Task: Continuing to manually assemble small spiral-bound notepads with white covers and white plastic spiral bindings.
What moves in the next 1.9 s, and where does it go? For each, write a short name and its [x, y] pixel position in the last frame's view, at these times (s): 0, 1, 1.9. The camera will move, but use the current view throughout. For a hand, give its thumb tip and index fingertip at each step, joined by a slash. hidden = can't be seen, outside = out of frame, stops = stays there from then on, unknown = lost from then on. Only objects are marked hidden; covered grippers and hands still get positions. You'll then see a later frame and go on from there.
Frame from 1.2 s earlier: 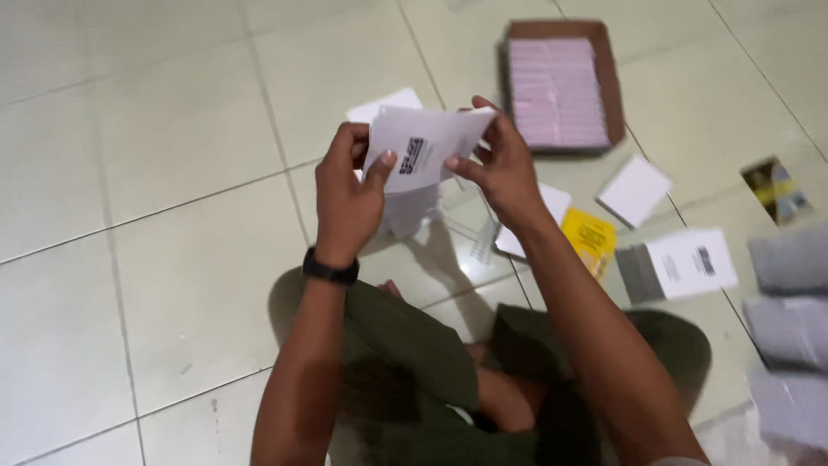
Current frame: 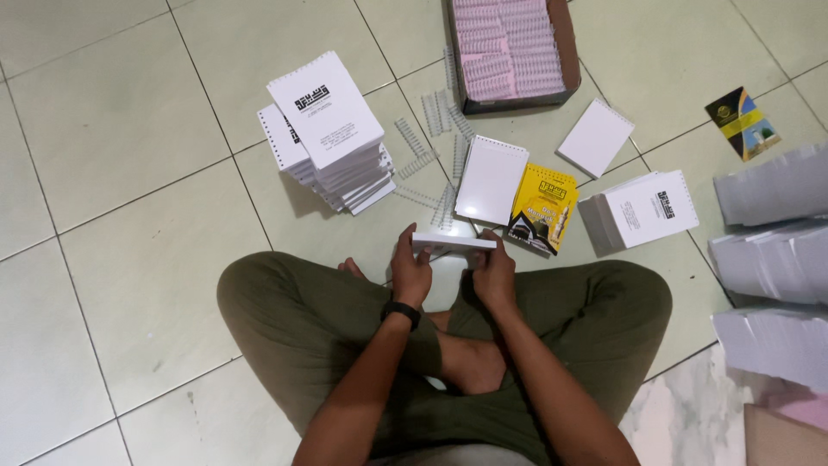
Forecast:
yellow printed cover sheet: [542, 208] [542, 208] [498, 178]
left hand: [424, 250]/[413, 226] [442, 235]/[426, 222] [435, 231]/[432, 213]
right hand: [483, 256]/[485, 233] [469, 257]/[468, 255] [527, 230]/[516, 209]

